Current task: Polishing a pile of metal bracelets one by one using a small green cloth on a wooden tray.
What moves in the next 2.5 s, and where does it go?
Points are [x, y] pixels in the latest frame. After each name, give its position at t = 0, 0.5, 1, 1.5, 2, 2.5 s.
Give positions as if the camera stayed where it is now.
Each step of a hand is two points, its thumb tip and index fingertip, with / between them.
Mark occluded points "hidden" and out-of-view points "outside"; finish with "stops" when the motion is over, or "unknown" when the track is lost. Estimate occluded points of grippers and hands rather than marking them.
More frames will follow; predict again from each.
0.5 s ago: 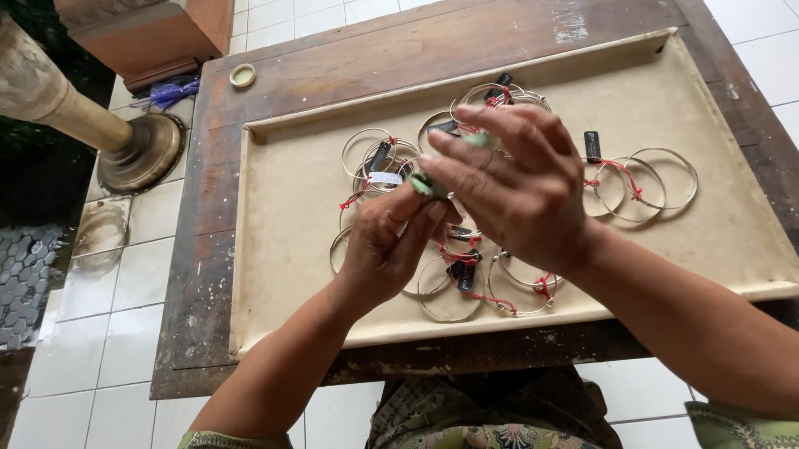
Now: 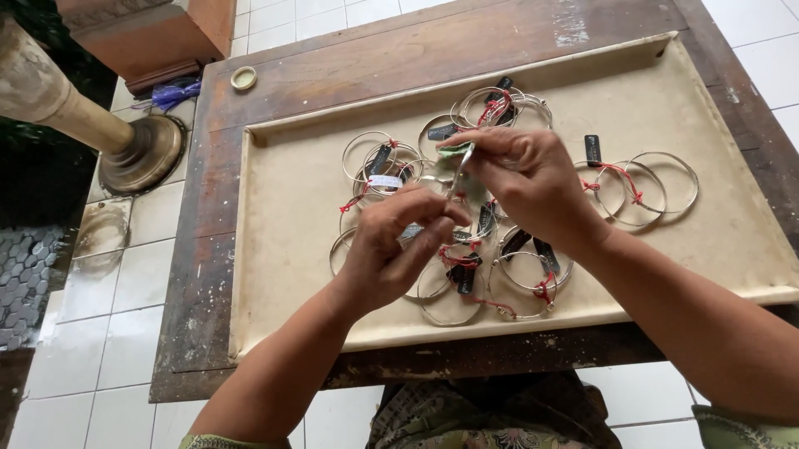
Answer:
small green polishing cloth: [459, 166] [445, 167] [446, 161] [437, 170] [427, 191] [445, 162]
silver metal bracelet: [458, 177] [449, 190] [450, 183] [464, 181] [435, 216] [453, 190]
left hand: [451, 222]/[467, 220] [433, 213]/[446, 225] [439, 213]/[449, 229] [454, 221]/[468, 229] [429, 213]/[458, 225] [436, 219]/[452, 231]
right hand: [465, 160]/[443, 143] [461, 147]/[442, 137] [464, 144]/[445, 134] [436, 180]/[420, 176] [430, 188]/[425, 163] [464, 143]/[442, 132]

